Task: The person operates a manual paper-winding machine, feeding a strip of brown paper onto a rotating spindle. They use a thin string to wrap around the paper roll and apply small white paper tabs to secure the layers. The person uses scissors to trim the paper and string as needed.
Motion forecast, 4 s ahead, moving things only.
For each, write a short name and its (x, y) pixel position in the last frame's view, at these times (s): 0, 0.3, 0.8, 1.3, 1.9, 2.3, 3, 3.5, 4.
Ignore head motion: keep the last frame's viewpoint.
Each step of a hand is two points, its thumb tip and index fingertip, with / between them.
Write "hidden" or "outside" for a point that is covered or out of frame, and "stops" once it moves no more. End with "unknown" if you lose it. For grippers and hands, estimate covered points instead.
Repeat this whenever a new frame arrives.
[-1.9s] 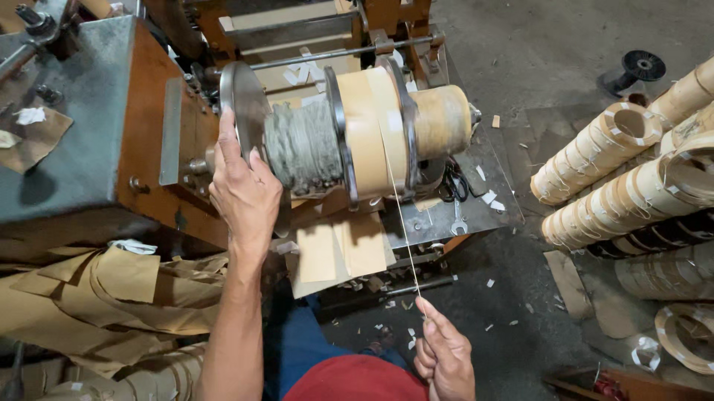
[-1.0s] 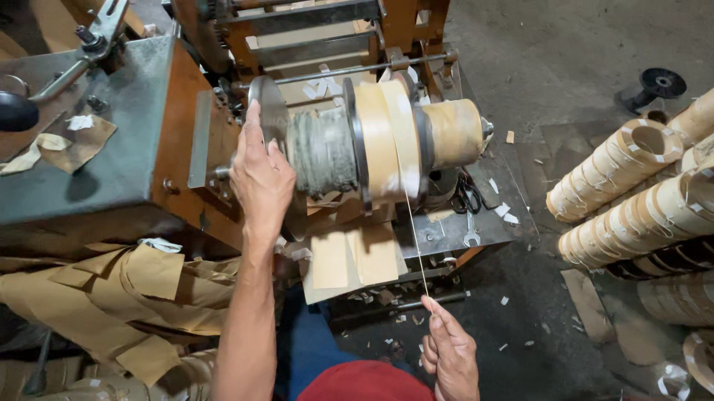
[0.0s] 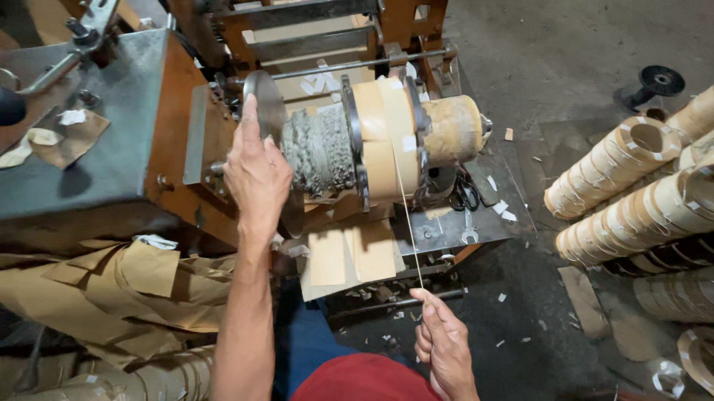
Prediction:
metal handwheel with spindle: (266, 123) (265, 124) (265, 123) (263, 132) (279, 155) (281, 143) stops
brown paper roll with white tabs: (386, 140) (386, 140) (387, 142) (374, 163) (381, 127) (393, 125) (393, 125) (393, 125) (398, 146)
thin white string: (412, 238) (413, 239) (412, 234) (424, 208) (417, 211) (410, 214) (415, 222) (407, 208) (407, 211)
left hand: (268, 143)/(246, 93) (274, 165)/(248, 117) (270, 155)/(247, 104) (273, 176)/(252, 133) (274, 165)/(257, 130) (362, 167)/(354, 151) (413, 181)/(408, 182) (391, 178)/(396, 167) (392, 165)/(388, 161)
right hand: (428, 304)/(411, 294) (435, 305)/(418, 295) (430, 296)/(414, 286) (411, 231)/(401, 230) (427, 265)/(409, 256) (425, 278)/(415, 256) (431, 278)/(419, 258) (423, 261)/(411, 243) (421, 263)/(409, 244)

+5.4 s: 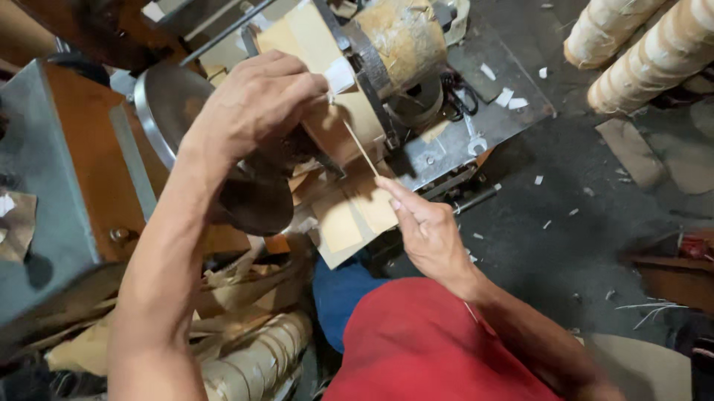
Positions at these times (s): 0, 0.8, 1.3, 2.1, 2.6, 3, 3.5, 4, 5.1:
metal handwheel with spindle: (201, 145) (178, 129) (177, 125) (179, 125) (182, 127) (181, 129) (183, 130) (179, 131) (184, 137)
brown paper roll with white tabs: (324, 89) (289, 68) (281, 63) (288, 61) (279, 58) (277, 58) (277, 58) (293, 65) (316, 89)
thin white string: (360, 147) (366, 161) (366, 161) (366, 161) (366, 161) (366, 161) (366, 161) (366, 161) (386, 180)
left hand: (309, 100)/(321, 86) (175, 144)/(120, 127) (178, 149)/(127, 133) (179, 149)/(126, 134) (183, 150)/(134, 140) (179, 147)/(137, 142) (178, 149)/(138, 138) (179, 153)/(137, 143) (187, 156)/(127, 137)
right hand: (397, 203)/(385, 181) (326, 22)/outside (305, 26)/outside (293, 47)/(249, 20) outside/(292, 31) outside/(307, 8) (288, 27)/(323, 38) outside (418, 226)/(407, 213)

